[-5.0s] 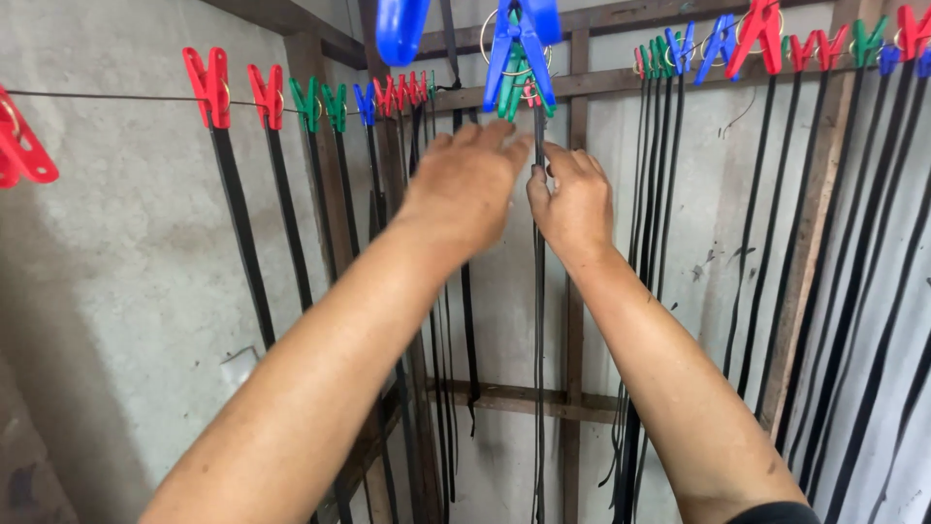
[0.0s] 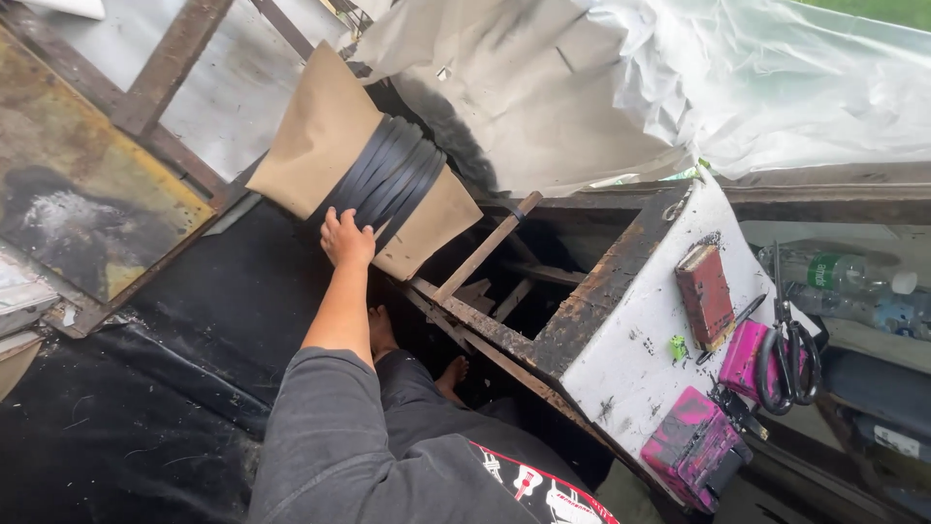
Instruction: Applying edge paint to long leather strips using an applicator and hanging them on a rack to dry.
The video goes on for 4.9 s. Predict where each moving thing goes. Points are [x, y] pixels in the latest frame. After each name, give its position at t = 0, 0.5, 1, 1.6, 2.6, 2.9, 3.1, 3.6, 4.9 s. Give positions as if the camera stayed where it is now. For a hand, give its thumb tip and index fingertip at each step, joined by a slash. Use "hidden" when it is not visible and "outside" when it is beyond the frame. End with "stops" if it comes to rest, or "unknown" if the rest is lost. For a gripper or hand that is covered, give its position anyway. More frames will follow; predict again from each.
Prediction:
long black leather strip: hidden [364, 171] [373, 212] [440, 318] outside [507, 474] [507, 487] [530, 491] outside
left hand: [368, 229]/[351, 213] [345, 221]/[340, 207] [378, 274]/[367, 268] [465, 375]/[471, 373] [512, 522]/[522, 502] outside outside outside outside

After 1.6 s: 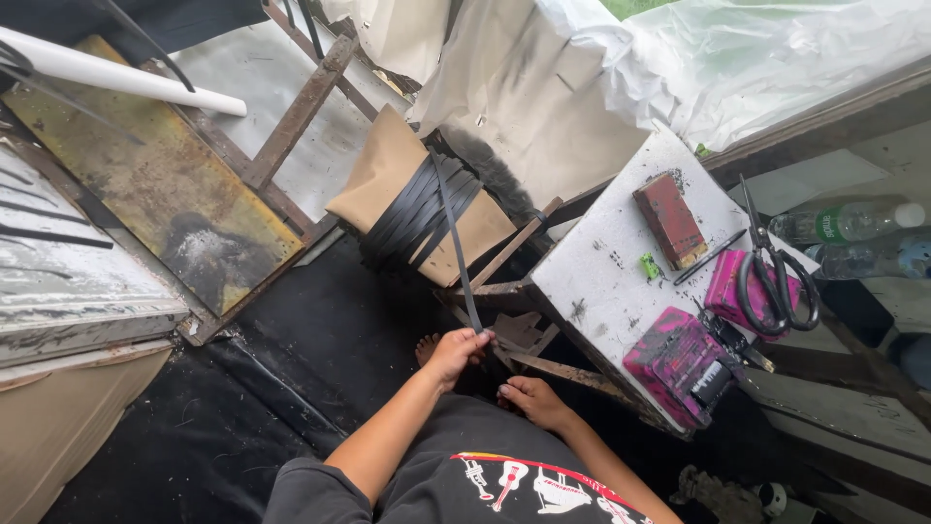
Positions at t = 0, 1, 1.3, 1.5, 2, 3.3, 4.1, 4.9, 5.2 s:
long black leather strip: [465, 284] [549, 438] [517, 403] [517, 414] [534, 410] [666, 477] [699, 460] [721, 372] [725, 332]
left hand: [487, 333]/[495, 335] [483, 354]/[495, 346] [474, 401]/[486, 377] [467, 450]/[491, 440] [478, 433]/[495, 425] [586, 424]/[590, 420] [599, 405]/[601, 402] [671, 404]/[682, 392] [707, 324]/[727, 320]

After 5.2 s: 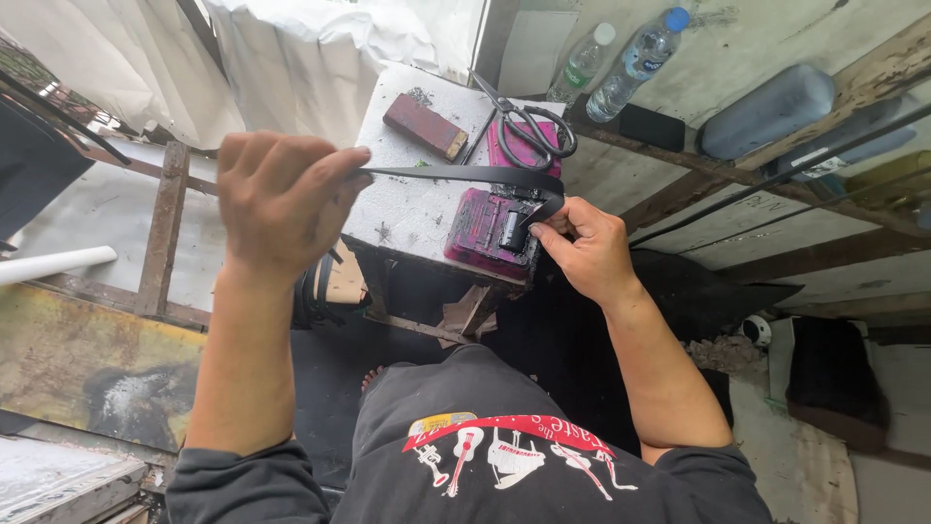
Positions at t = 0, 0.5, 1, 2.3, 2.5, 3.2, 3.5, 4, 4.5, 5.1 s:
long black leather strip: [429, 172] [443, 169] [438, 171] [394, 164] [389, 186] [365, 184] [368, 186] [370, 189] [371, 194] [381, 195]
left hand: [358, 161]/[367, 149] [399, 161]/[403, 146] [386, 158]/[390, 142] [319, 175]/[327, 163] [346, 188]/[354, 162] [495, 218]/[496, 218] stops
right hand: [538, 224]/[542, 221] [523, 223]/[529, 217] [521, 218]/[521, 211] [523, 221]/[513, 219] [520, 222]/[511, 223] [521, 221]/[513, 228] [525, 223]/[518, 229] [556, 229]/[550, 235] [608, 244]/[601, 248] [691, 272]/[678, 274]

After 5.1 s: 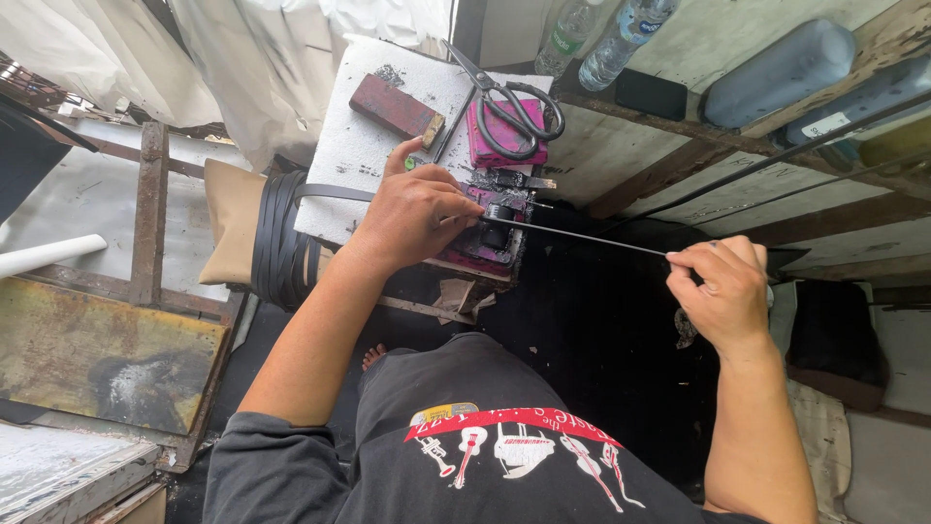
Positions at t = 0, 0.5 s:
long black leather strip: [349, 194] [530, 229]
right hand: [686, 261]/[672, 265] [750, 287]/[740, 285]

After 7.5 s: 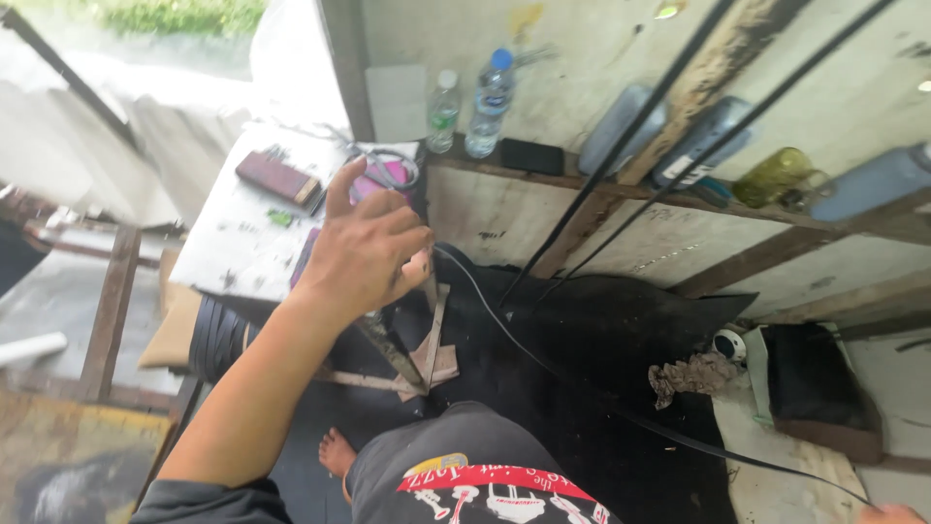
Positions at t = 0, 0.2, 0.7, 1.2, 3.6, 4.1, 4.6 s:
long black leather strip: [582, 386] [574, 398] [537, 391] [625, 400] outside outside outside
left hand: [424, 245]/[420, 245] [474, 245]/[453, 246] [605, 222]/[573, 238] [754, 292]/[749, 288] unknown
right hand: [858, 500]/[857, 512] [781, 488]/[776, 493] [669, 427]/[665, 420] [778, 340]/[794, 335] outside outside outside

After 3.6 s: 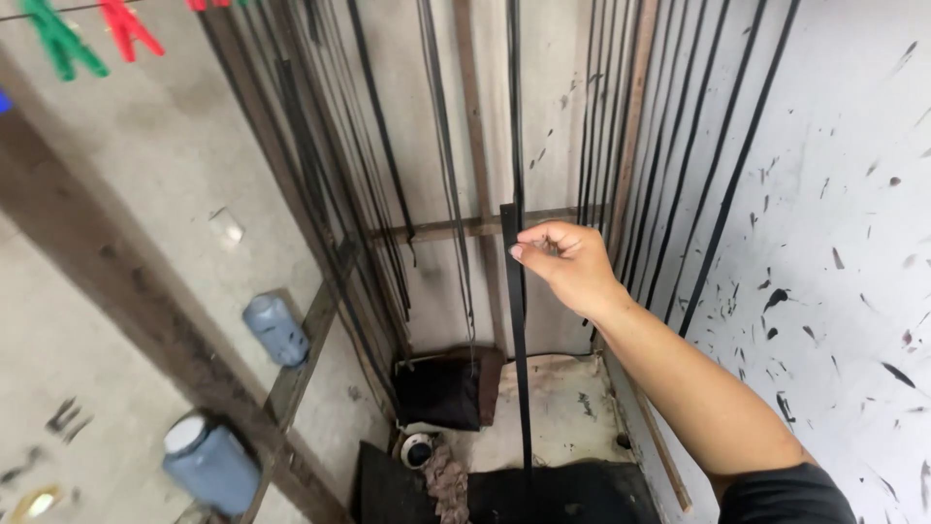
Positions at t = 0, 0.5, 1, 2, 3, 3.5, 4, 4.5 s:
long black leather strip: [521, 364] [531, 287] [583, 219] [635, 133] [664, 118] [669, 113] stops
right hand: [515, 249]/[515, 237] [546, 181]/[546, 169] [598, 108]/[598, 104] [682, 21]/[681, 24] outside outside outside outside

